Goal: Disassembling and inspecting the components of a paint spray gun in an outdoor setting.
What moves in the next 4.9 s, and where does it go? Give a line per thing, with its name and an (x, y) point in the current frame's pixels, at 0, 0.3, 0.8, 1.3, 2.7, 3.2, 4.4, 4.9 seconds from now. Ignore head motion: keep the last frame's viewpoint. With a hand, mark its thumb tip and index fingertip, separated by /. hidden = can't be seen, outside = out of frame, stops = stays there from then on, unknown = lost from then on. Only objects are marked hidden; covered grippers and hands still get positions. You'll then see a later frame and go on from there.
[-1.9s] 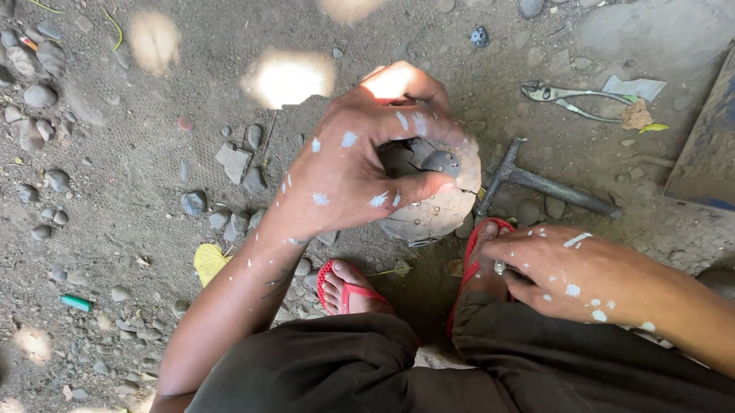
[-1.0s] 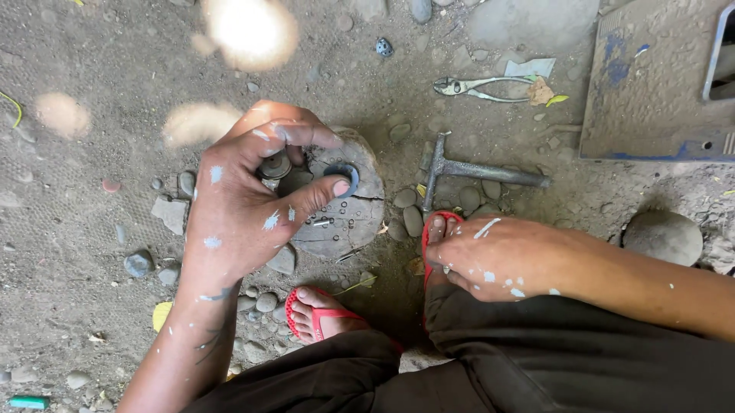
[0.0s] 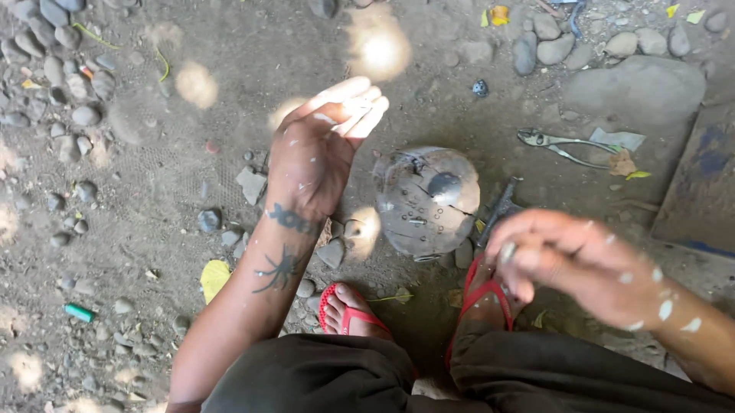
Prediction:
round silver air cap: (378, 153) (376, 149) (372, 143) (391, 181) (393, 197) stops
small metal nozzle: (506, 252) (519, 214) (494, 188) (446, 219) (487, 188) (467, 205) (432, 216) (478, 221)
left hand: (337, 112)/(353, 79) (333, 119)/(343, 90) (366, 163)/(362, 142) (391, 214)/(383, 190) (332, 185)/(327, 170) (240, 164)/(261, 164) (284, 157)/(300, 155) unknown
right hand: (506, 286)/(491, 282) (531, 204)/(503, 217) (516, 204)/(510, 174) (456, 229)/(451, 205) (507, 212)/(506, 183) (493, 213)/(494, 189) (437, 246)/(428, 222) (550, 170)/(544, 158)

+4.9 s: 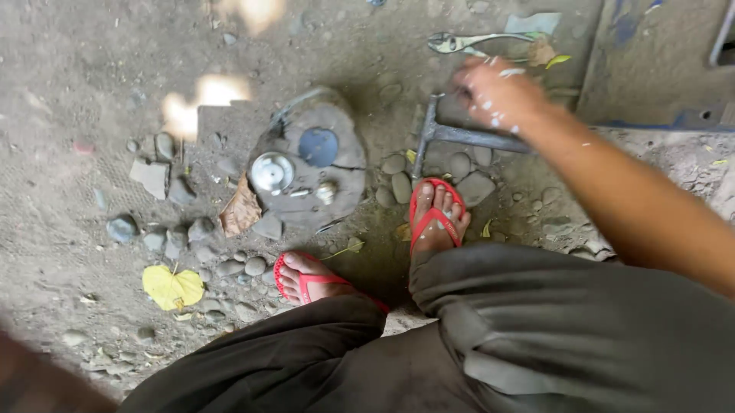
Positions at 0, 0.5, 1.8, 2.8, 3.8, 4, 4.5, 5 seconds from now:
tiny white stick: hidden hidden (377, 23) hidden hidden (374, 69) (388, 73) (397, 67)
right hand: (465, 96)/(457, 84) (438, 68)/(441, 51) (395, 51)/(389, 29) (378, 82)/(372, 70) (379, 73)/(376, 61) (378, 78)/(385, 68) (392, 80)/(391, 58) (410, 63)/(410, 52)

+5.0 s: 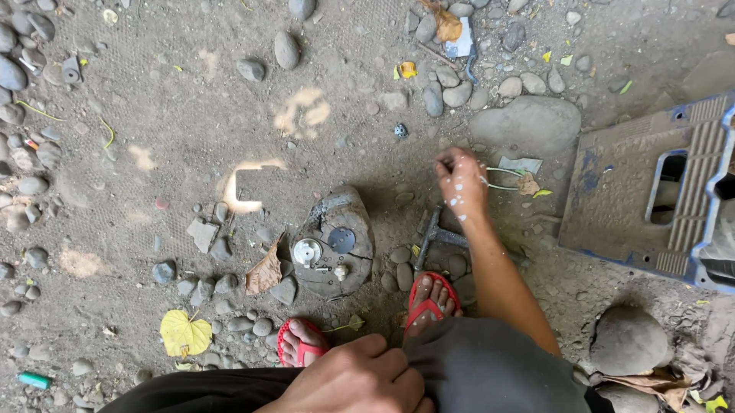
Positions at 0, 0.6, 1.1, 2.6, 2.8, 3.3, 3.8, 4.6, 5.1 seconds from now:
T-shaped metal hammer: (450, 237) (450, 237) (450, 237) (441, 185) (441, 187) (424, 202) (422, 204) (431, 200) (421, 211)
tiny white stick: (425, 168) (435, 164) (434, 151) stops
left hand: (417, 405)/(400, 401) (411, 405)/(398, 396) (423, 397)/(398, 389) (419, 385)/(413, 374) (420, 386)/(413, 373) (420, 386)/(415, 370) (399, 396)/(390, 381) (243, 217)/(240, 178) (271, 233)/(270, 215)
right hand: (435, 167)/(437, 159) (439, 174)/(439, 161) (444, 162)/(447, 157) (432, 196)/(448, 178) (430, 196)/(448, 181) (416, 213)/(432, 198) (413, 216)/(426, 202) (423, 210)/(435, 206) (409, 218)/(422, 215)

